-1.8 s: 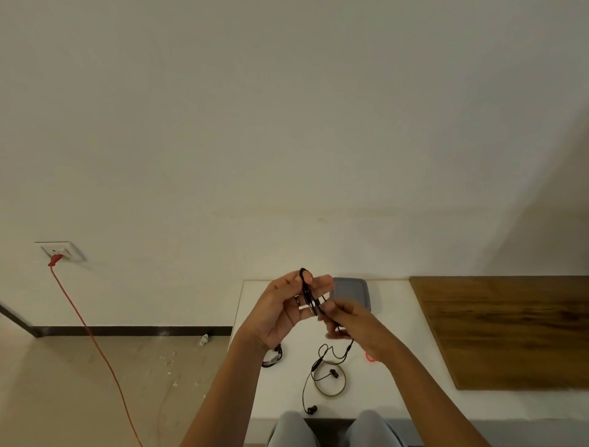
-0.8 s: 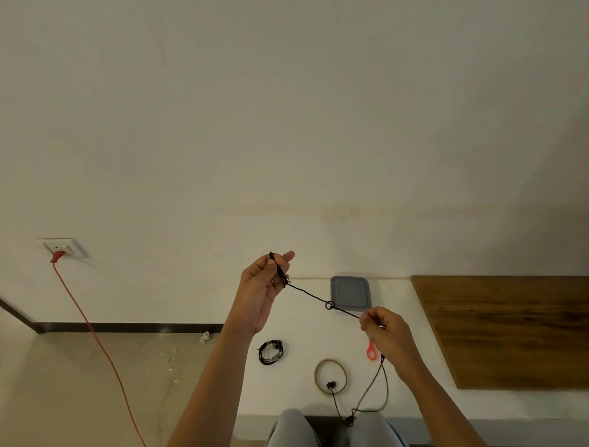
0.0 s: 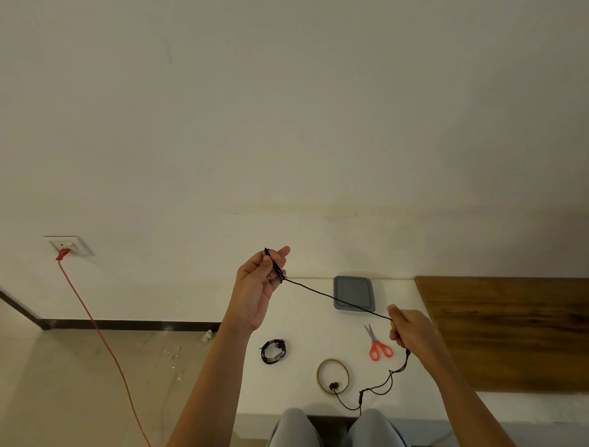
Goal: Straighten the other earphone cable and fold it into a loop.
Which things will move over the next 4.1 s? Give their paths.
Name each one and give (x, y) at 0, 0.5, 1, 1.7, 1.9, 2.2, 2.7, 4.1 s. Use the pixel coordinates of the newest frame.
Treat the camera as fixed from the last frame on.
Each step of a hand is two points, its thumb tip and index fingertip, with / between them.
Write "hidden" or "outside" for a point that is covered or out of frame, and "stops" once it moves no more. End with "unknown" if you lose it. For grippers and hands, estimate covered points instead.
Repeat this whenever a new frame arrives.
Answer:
black wired earphones: (277, 268) (301, 273) (310, 272) (321, 298) (322, 311) (323, 296) (313, 282) (326, 310)
left hand: (272, 259)/(281, 260) (297, 263)/(308, 267) (303, 258)/(315, 263) (324, 289)/(332, 303) (326, 297)/(336, 311) (323, 281)/(333, 290) (311, 272)/(323, 275) (326, 306)/(339, 318)
right hand: (390, 306)/(390, 333) (367, 328)/(365, 338) (310, 292)/(301, 286) (331, 281)/(328, 295) (334, 273)/(330, 279) (337, 287)/(329, 290) (332, 312)/(323, 327) (338, 295)/(338, 298)

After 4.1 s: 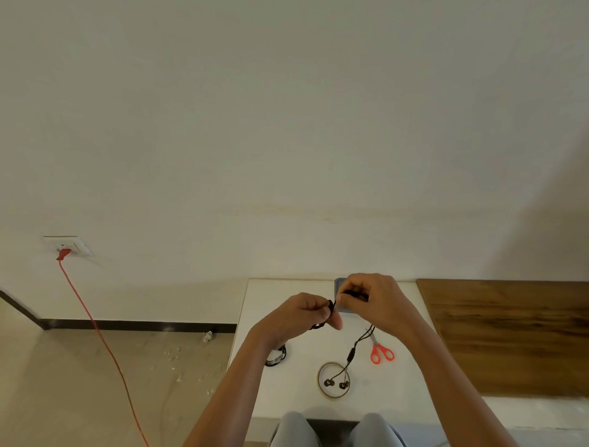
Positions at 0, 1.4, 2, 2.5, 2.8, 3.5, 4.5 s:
black wired earphones: (327, 313) (323, 319) (312, 291) (323, 317) (329, 335) (329, 319) (330, 332)
left hand: (327, 310)/(340, 321) (324, 313)/(338, 318) (309, 281)/(317, 281) (322, 308)/(335, 316) (327, 320)/(342, 327) (320, 295)/(324, 312) (320, 306)/(328, 319)
right hand: (339, 298)/(339, 302) (336, 286)/(333, 290) (321, 338)/(317, 357) (331, 320)/(332, 325) (330, 306)/(328, 305) (332, 303)/(324, 300) (326, 312)/(326, 310)

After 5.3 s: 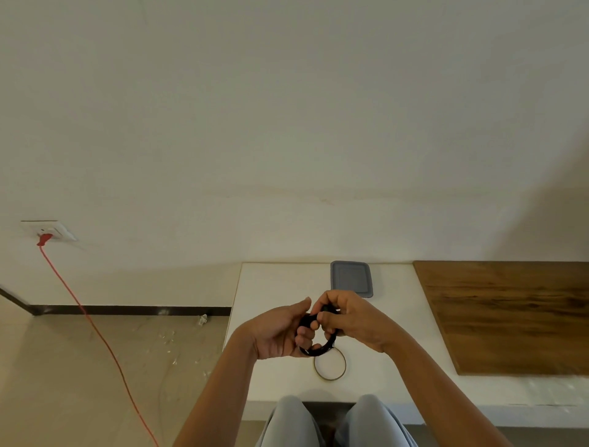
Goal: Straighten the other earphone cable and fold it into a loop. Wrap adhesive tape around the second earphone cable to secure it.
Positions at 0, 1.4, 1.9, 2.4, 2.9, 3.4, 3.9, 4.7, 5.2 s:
black wired earphones: (318, 334) (305, 332) (319, 292) (329, 278) (317, 272) (318, 280) (313, 272) (321, 253) (310, 243)
roll of adhesive tape: (329, 363) (328, 342) (337, 290) (354, 281) (356, 289) (353, 290) (371, 293) (371, 299) (361, 300)
left hand: (312, 301)/(316, 326) (300, 319)/(308, 325) (333, 285)/(320, 295) (352, 274)/(324, 287) (347, 266)/(320, 279) (345, 269)/(331, 279) (353, 271)/(325, 287) (354, 269)/(345, 260) (336, 259)/(338, 236)
right hand: (317, 315)/(314, 315) (333, 330)/(339, 329) (340, 294)/(338, 302) (359, 294)/(344, 290) (362, 313)/(343, 287) (358, 306)/(345, 294) (396, 307)/(389, 304) (375, 283)/(355, 316) (379, 309)/(335, 289)

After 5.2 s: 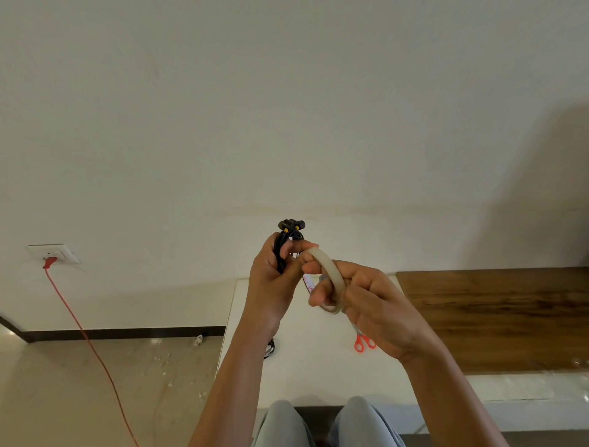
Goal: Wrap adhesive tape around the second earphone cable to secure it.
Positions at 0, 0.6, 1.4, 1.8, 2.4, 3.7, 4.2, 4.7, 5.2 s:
black wired earphones: (287, 242) (285, 245) (293, 248) (292, 248) (291, 250) (319, 293) (312, 290) stops
roll of adhesive tape: (323, 279) (323, 271) (325, 260) (327, 262) (330, 266) (329, 275) (322, 267) stops
left hand: (307, 254)/(309, 236) (308, 248)/(300, 252) (305, 238)/(301, 241) (304, 242)/(292, 253) (311, 244)/(305, 254) (337, 304)/(333, 287) (332, 295)/(325, 279) (334, 296)/(332, 286) (329, 298)/(316, 310)
right hand: (338, 287)/(305, 274) (335, 283)/(308, 267) (339, 269)/(316, 289) (338, 261)/(324, 290) (349, 261)/(326, 284) (342, 266)/(321, 273) (332, 259)/(312, 266) stops

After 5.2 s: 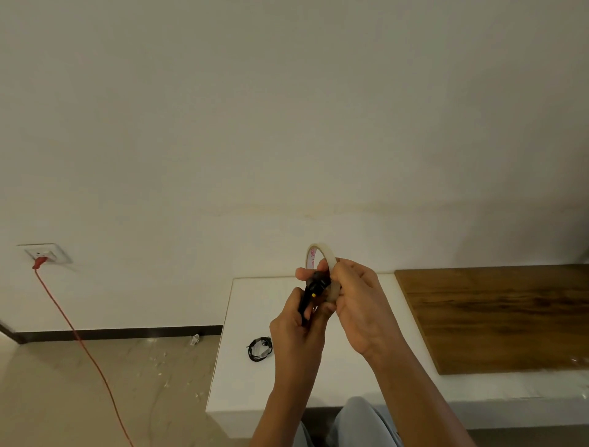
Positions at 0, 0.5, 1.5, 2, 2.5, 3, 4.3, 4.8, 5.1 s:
black wired earphones: (312, 293) (309, 296) (296, 295) (304, 298) (298, 295) (293, 299) (313, 292) (320, 299) (321, 301)
roll of adhesive tape: (323, 272) (319, 277) (312, 278) (309, 282) (308, 295) (304, 306) (319, 327) (315, 339) (311, 339)
left hand: (331, 300)/(317, 314) (332, 304)/(318, 315) (316, 298)/(307, 309) (318, 301)/(307, 290) (312, 298)/(303, 302) (309, 307)/(291, 316) (335, 293)/(341, 310) (329, 301)/(322, 314) (327, 301)/(316, 305)
right hand: (331, 262)/(314, 269) (330, 270)/(306, 275) (333, 271)/(327, 259) (332, 271)/(332, 278) (336, 282)/(339, 293) (323, 301)/(332, 301) (331, 281)/(331, 287) (326, 282)/(325, 285) (328, 284)/(327, 287)

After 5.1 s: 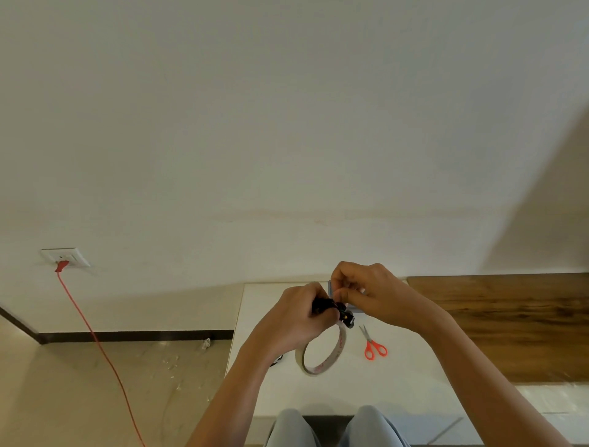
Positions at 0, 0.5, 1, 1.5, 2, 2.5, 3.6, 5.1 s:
black wired earphones: (331, 308) (335, 311) (340, 315) (336, 302) (315, 305) (305, 307) (310, 348) (321, 343)
roll of adhesive tape: (321, 347) (323, 347) (333, 352) (336, 344) (334, 329) (352, 344) (345, 387) (339, 369)
red-handled scissors: (371, 343) (371, 343) (371, 343) (371, 343) (371, 343) (371, 343) (371, 343) (365, 357)
left hand: (337, 309)/(326, 312) (339, 310)/(331, 307) (341, 311)/(332, 298) (328, 297)/(330, 299) (310, 294)/(317, 300) (301, 295)/(306, 298) (308, 344)/(307, 346) (318, 337)/(319, 338)
right hand: (338, 292)/(337, 295) (334, 299)/(338, 307) (338, 310)/(337, 316) (335, 285)/(328, 301) (344, 318)/(345, 306) (356, 362)/(349, 367) (358, 393)/(344, 392) (370, 365)/(373, 368)

